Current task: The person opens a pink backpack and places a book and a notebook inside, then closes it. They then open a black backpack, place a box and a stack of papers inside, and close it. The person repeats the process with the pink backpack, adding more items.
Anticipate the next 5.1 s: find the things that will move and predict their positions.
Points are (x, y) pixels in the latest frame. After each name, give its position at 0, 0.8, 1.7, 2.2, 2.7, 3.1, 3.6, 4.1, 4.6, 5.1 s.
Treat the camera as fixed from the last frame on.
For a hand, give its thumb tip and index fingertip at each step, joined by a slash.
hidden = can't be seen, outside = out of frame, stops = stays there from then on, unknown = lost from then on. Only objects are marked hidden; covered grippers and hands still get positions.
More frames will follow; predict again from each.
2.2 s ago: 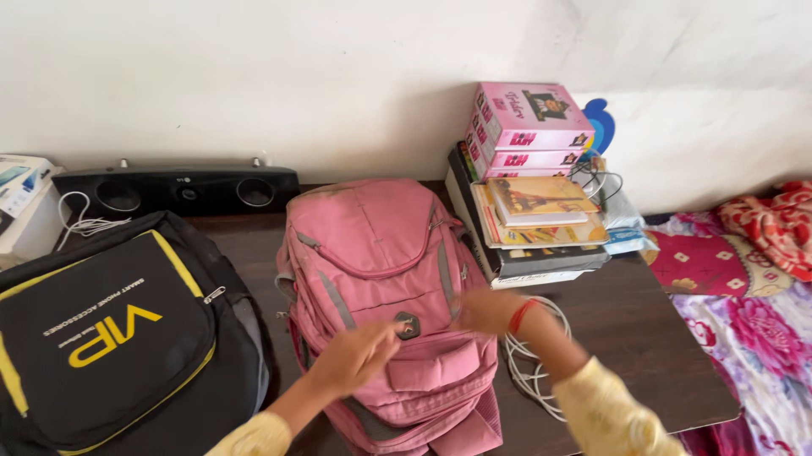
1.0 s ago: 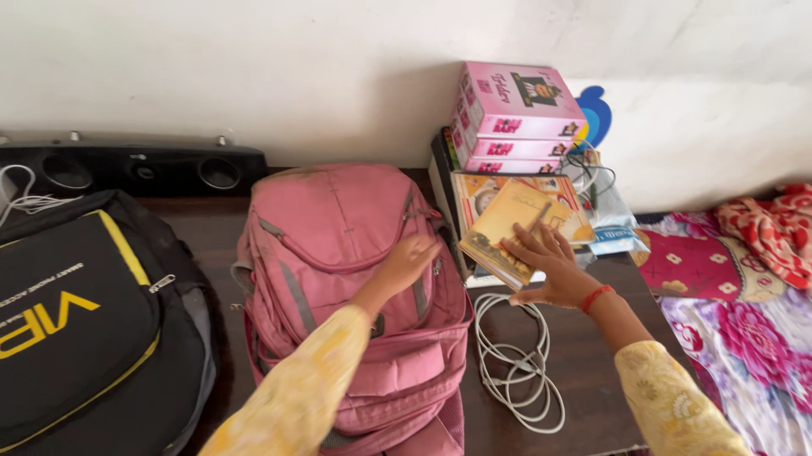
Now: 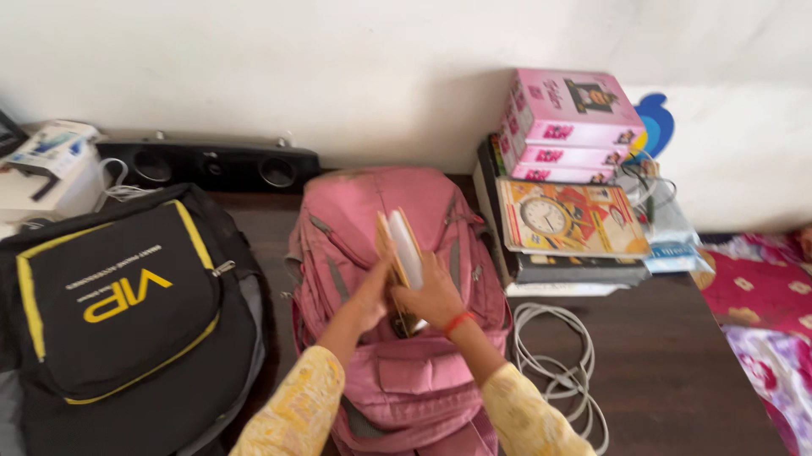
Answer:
small Eiffel Tower notebook: (402, 263) (399, 281) (402, 282) (429, 282) (414, 274) (404, 272) (407, 276) (389, 286) (398, 280) (405, 284)
green and white pen: hidden (396, 279) (440, 261) (467, 257) (448, 251) (438, 265) (456, 262) (438, 264) (472, 243) (412, 304)
left hand: (390, 247)/(404, 255) (367, 277)/(373, 284) (377, 273)/(382, 272) (435, 304)/(423, 280) (431, 273)/(397, 255) (426, 285)/(386, 246) (404, 297)/(386, 246) (355, 266)/(386, 264) (356, 262)/(383, 259) (376, 268)/(374, 249)
right hand: (396, 290)/(417, 251) (401, 265)/(411, 256) (419, 284)/(450, 259) (460, 258)/(465, 277) (425, 264)/(431, 266) (411, 266)/(417, 269) (426, 265)/(425, 266) (414, 268)/(419, 266) (446, 254)/(456, 239) (383, 310)/(390, 294)

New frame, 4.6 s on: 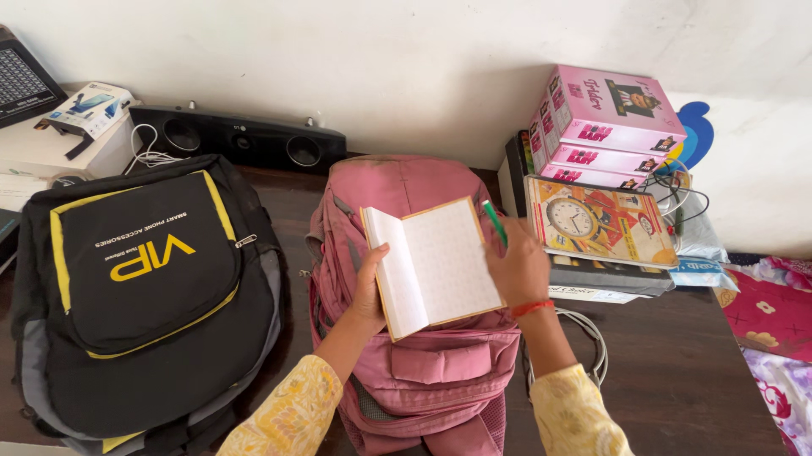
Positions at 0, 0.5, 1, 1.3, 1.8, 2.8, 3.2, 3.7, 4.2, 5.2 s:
small Eiffel Tower notebook: (426, 269) (433, 274) (414, 281) (411, 281) (409, 283) (405, 290) (409, 288) stops
green and white pen: (502, 238) (435, 294) (484, 276) (463, 279) (477, 276) (465, 282) (456, 279) (492, 277) (447, 294) (473, 266)
left hand: (382, 247)/(408, 246) (403, 254)/(401, 235) (369, 255)/(395, 255) (362, 258)/(392, 258) (363, 266)/(389, 263) (360, 273)/(363, 265) (367, 274)/(369, 275) (362, 284)/(351, 252) (367, 289)/(362, 262) (384, 275)/(351, 244)
right hand: (474, 247)/(485, 233) (406, 298)/(412, 283) (471, 266)/(463, 279) (455, 271)/(446, 285) (464, 270)/(457, 280) (449, 277)/(446, 282) (441, 274)/(435, 274) (473, 270)/(470, 270) (431, 278)/(418, 296) (459, 261)/(452, 261)

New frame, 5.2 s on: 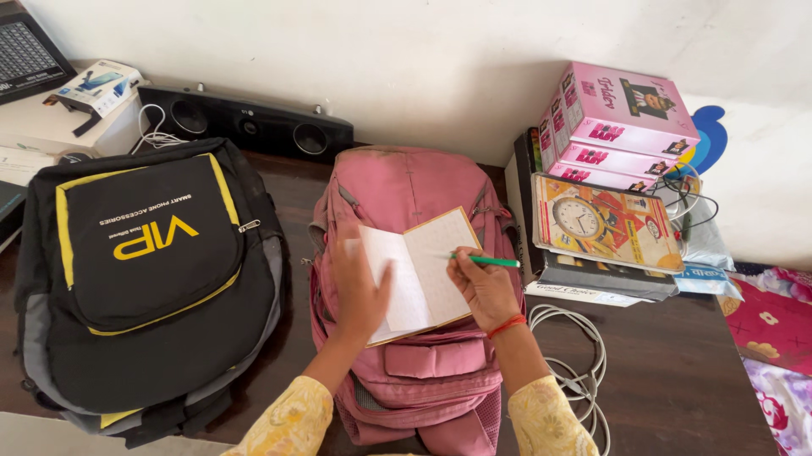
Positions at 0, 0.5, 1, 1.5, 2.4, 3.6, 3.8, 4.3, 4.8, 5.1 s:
small Eiffel Tower notebook: (419, 277) (419, 277) (419, 277) (419, 277) (411, 273) (476, 276) (477, 263) (487, 232) (450, 257) (449, 262)
green and white pen: (480, 260) (462, 275) (455, 263) (433, 236) (429, 253) (531, 259) (538, 252) (533, 254) (489, 281) (487, 284)
left hand: (389, 265)/(358, 232) (445, 297)/(433, 303) (434, 285)/(441, 298) (415, 256)/(417, 274) (375, 247)/(403, 253) (411, 302)/(417, 287) (415, 241)/(415, 230) (414, 267)/(420, 219) (397, 267)/(405, 225) (400, 259)/(405, 229)
right hand: (465, 254)/(458, 254) (452, 277)/(445, 278) (446, 265)/(440, 270) (420, 240)/(416, 250) (412, 269)/(425, 266) (504, 257)/(487, 266) (511, 246)/(491, 250) (515, 243)/(484, 244) (458, 287)/(462, 285) (460, 286)/(459, 277)

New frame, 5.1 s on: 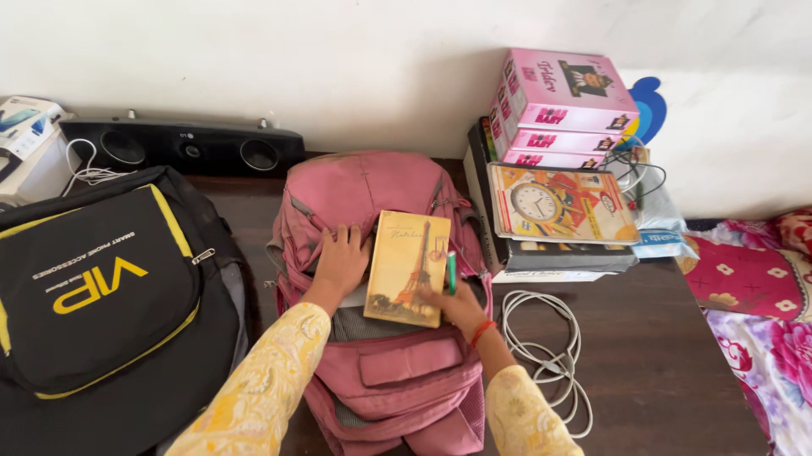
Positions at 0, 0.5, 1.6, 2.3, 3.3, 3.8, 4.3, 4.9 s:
small Eiffel Tower notebook: (407, 269) (417, 326) (381, 227) (381, 227) hidden hidden hidden hidden
green and white pen: (452, 281) (474, 293) (396, 257) (427, 226) hidden hidden hidden hidden
notebook with clock cover: (562, 204) (562, 204) (562, 204) (562, 204) (561, 209) (568, 199) (406, 215) (387, 245)
left hand: (363, 270)/(363, 239) (375, 215)/(372, 191) (373, 215)/(374, 186) (373, 210)/(375, 173) (354, 282)/(364, 257) (354, 295)/(371, 278) (327, 224)/(365, 233) (360, 270)/(351, 255)
right hand: (426, 289)/(424, 279) (448, 301)/(436, 290) (405, 272)/(402, 257) (434, 261)/(435, 232) (488, 226)/(513, 195) (530, 194)/(531, 181) (464, 243)/(449, 222) (419, 240)/(415, 241)

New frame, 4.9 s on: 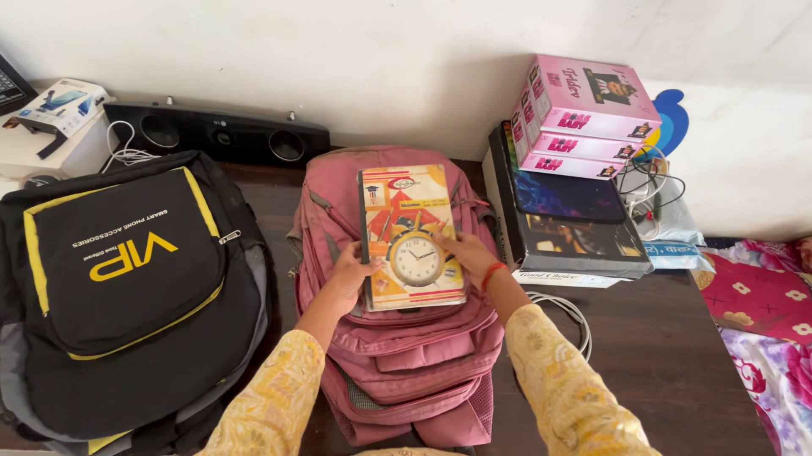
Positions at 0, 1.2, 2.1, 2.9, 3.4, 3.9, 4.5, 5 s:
notebook with clock cover: (410, 237) (384, 243) (358, 259) (354, 258) (383, 251) (392, 252) (395, 253) (389, 258)
white printed paper document: hidden hidden hidden hidden (351, 258) (356, 248) (382, 238) (426, 246)
left hand: (380, 261)/(372, 248) (362, 228)/(344, 189) (293, 249)/(314, 247) (287, 246)/(316, 245) (324, 239)/(324, 226) (343, 251)/(336, 210) (347, 229)/(344, 215) (331, 264)/(311, 216)
right hand: (439, 237)/(435, 238) (415, 232)/(396, 239) (411, 238)/(385, 251) (398, 240)/(381, 248) (425, 234)/(422, 229) (367, 312)/(377, 252) (412, 265)/(410, 269) (450, 274)/(466, 265)

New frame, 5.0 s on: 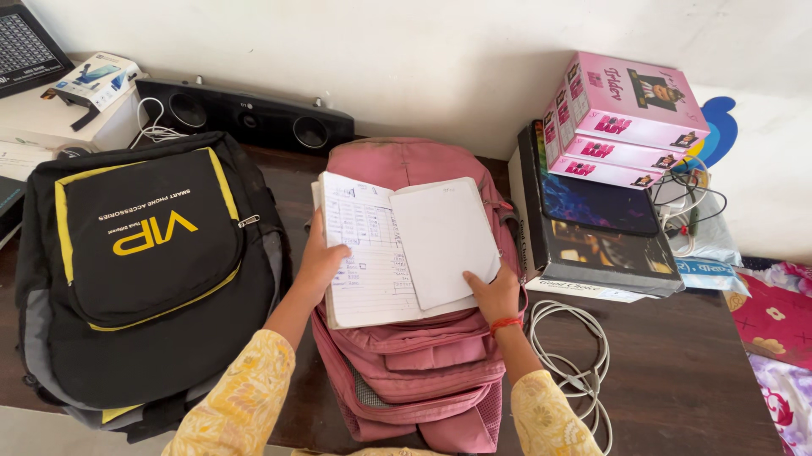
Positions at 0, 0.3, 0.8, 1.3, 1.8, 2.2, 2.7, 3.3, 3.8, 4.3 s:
white printed paper document: (445, 241) (447, 242) (437, 232) (420, 228) (422, 229) (420, 230) (410, 242) (432, 210) (416, 228) (417, 262)
left hand: (347, 253)/(330, 202) (344, 257)/(325, 213) (352, 243)/(325, 205) (434, 222)/(422, 236) (425, 226)/(414, 233) (407, 236)/(392, 242) (346, 251)/(347, 249) (353, 213)/(361, 213) (360, 208)/(361, 205) (363, 224)/(365, 218)
right hand: (467, 272)/(484, 264) (471, 270)/(483, 261) (453, 269)/(467, 246) (421, 281)/(431, 249) (410, 256)/(440, 212) (451, 249)/(454, 220) (477, 250)/(478, 247) (478, 262)/(470, 252) (472, 282)/(465, 277) (468, 237)/(466, 236)

